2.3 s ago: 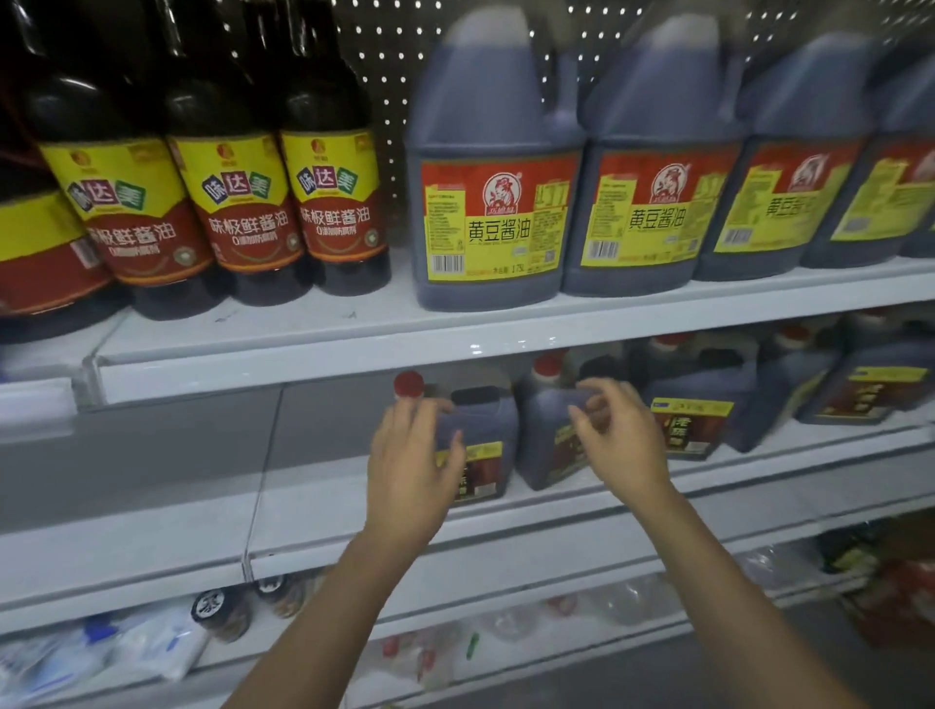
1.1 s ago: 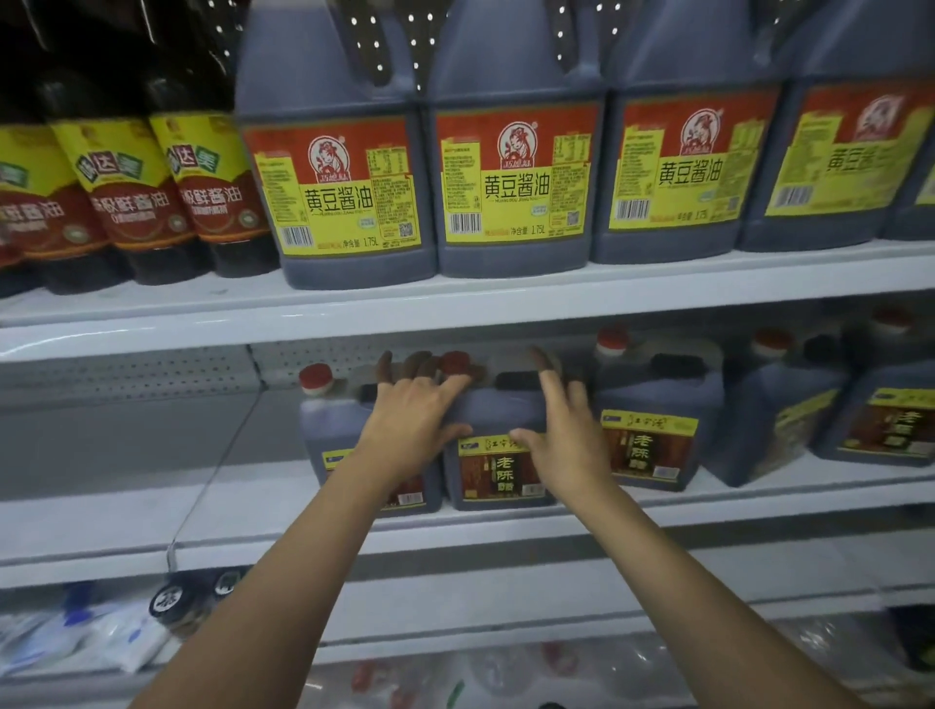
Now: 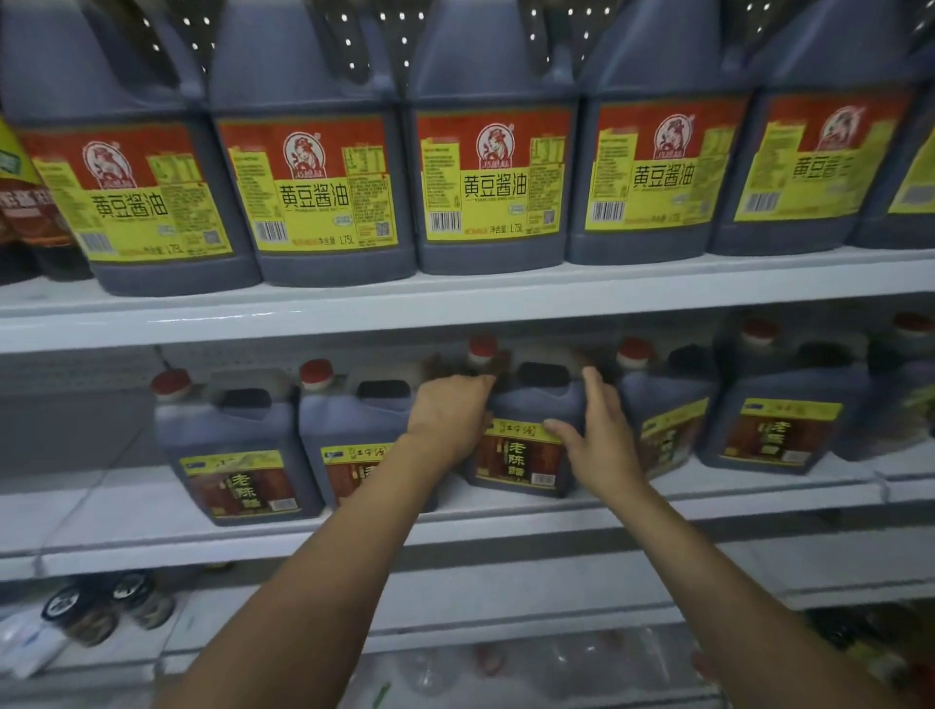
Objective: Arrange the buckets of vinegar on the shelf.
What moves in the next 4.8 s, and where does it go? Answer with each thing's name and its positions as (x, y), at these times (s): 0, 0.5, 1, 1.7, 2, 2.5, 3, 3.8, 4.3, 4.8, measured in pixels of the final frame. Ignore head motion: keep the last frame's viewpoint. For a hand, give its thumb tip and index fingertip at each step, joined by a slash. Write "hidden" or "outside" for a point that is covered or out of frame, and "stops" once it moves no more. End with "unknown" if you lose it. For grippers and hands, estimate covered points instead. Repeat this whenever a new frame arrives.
red-capped aged vinegar jug: (523, 424) (514, 433) (497, 433) stops
red-capped aged vinegar jug: (665, 409) (665, 409) (651, 419) (637, 418) (640, 421) (638, 422) (615, 421) (618, 418) (610, 421) (610, 421)
left hand: (487, 405)/(485, 381) (465, 424)/(475, 370) (558, 448)/(567, 412) (641, 375)/(602, 383) (636, 377)/(601, 375) (628, 372)/(578, 369) (605, 377)/(559, 378) (590, 384)/(558, 388) (776, 382)/(743, 374) (776, 356)/(740, 346)
right hand: (553, 416)/(585, 365) (543, 419)/(564, 367) (613, 406)/(620, 374) (687, 402)/(708, 370) (681, 406)/(716, 368) (670, 409)/(716, 373) (647, 409)/(694, 374) (652, 414)/(691, 376) (843, 405)/(877, 354) (824, 397)/(827, 374)

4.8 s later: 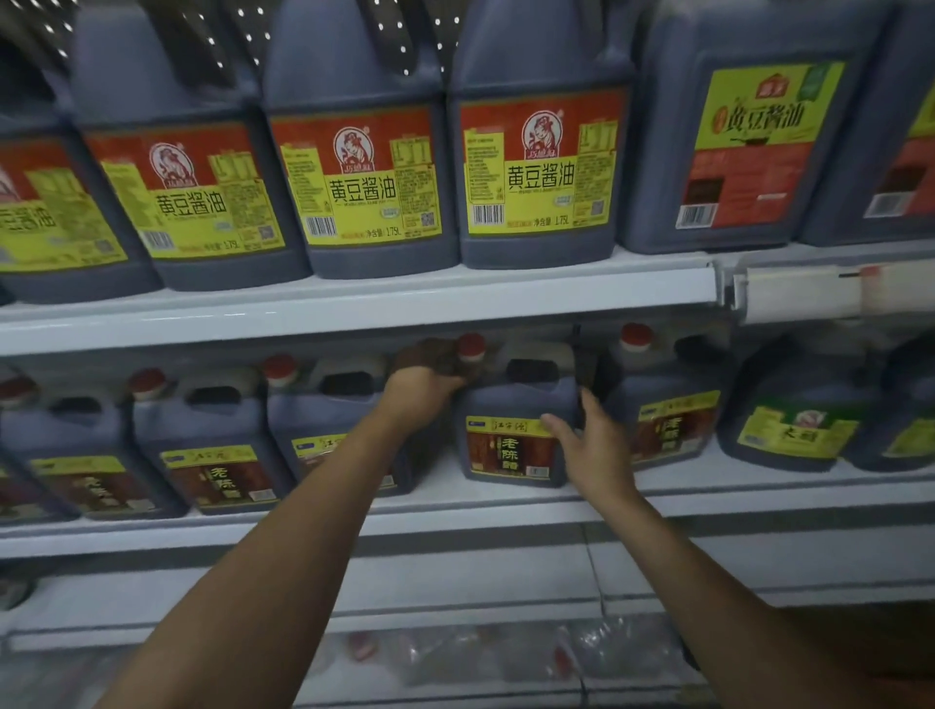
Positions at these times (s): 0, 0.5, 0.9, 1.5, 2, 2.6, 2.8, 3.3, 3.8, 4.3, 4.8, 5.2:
red-capped aged vinegar jug: (519, 415) (483, 424) (465, 425) (453, 421) stops
red-capped aged vinegar jug: (666, 398) (666, 398) (666, 398) (664, 405) (660, 400) (617, 409) (601, 414) stops
green-labeled rice vinegar jug: (796, 405) (796, 405) (796, 405) (796, 405) (796, 405) (796, 405) (796, 405) (796, 405) (792, 404) (771, 402) (684, 410) (685, 413)
left hand: (481, 371)/(467, 358) (440, 379)/(404, 399) (422, 387)/(390, 394) (635, 398)/(621, 366) (638, 365)/(608, 357) (579, 363)/(559, 341) (563, 364)/(538, 358) (583, 365)/(558, 356) (805, 380)/(808, 331) (832, 351)/(785, 337) (723, 361)/(691, 324) (707, 370)/(688, 345)
right hand: (545, 412)/(572, 386) (511, 413)/(525, 395) (493, 413)/(516, 391) (682, 412)/(697, 381) (686, 402)/(729, 338) (640, 412)/(681, 370) (623, 417)/(665, 377) (649, 422)/(680, 387) (836, 416)/(881, 367) (807, 407)/(842, 355) (713, 415)/(738, 359) (720, 413)/(741, 363)

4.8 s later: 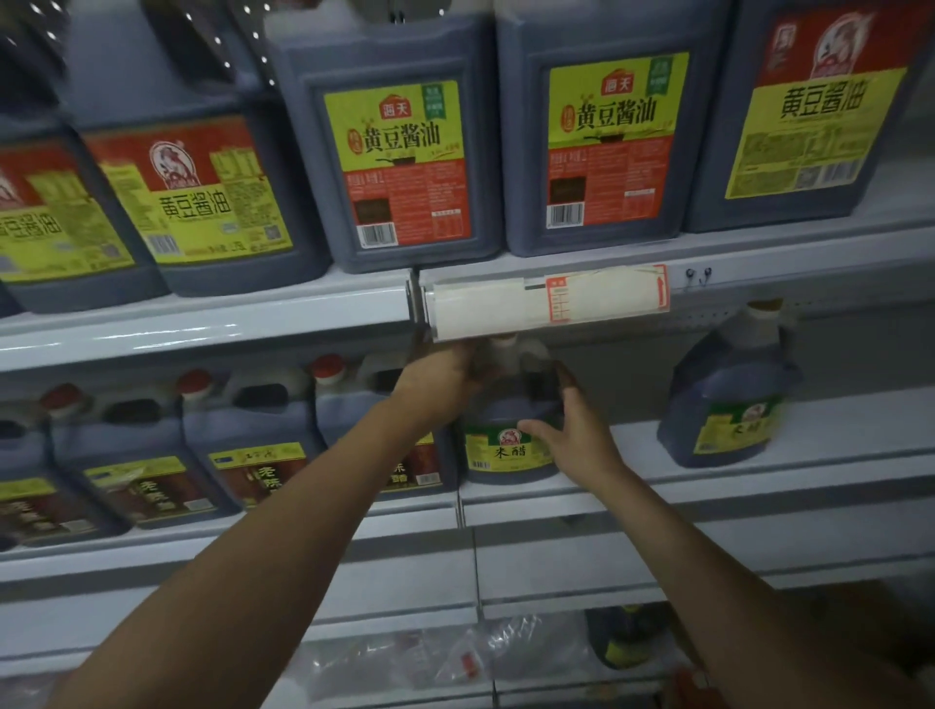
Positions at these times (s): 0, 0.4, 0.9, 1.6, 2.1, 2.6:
green-labeled rice vinegar jug: (728, 392) (728, 392) (728, 392) (724, 395) (637, 407) (604, 409)
left hand: (503, 370)/(489, 332) (493, 379)/(485, 353) (550, 426)/(544, 411) (738, 367)/(719, 314) (633, 378)/(621, 326) (588, 386)/(578, 336)
right hand: (518, 422)/(552, 363) (523, 419)/(551, 367) (632, 423)/(637, 410) (736, 410)/(773, 351) (638, 425)/(683, 373) (609, 425)/(655, 369)

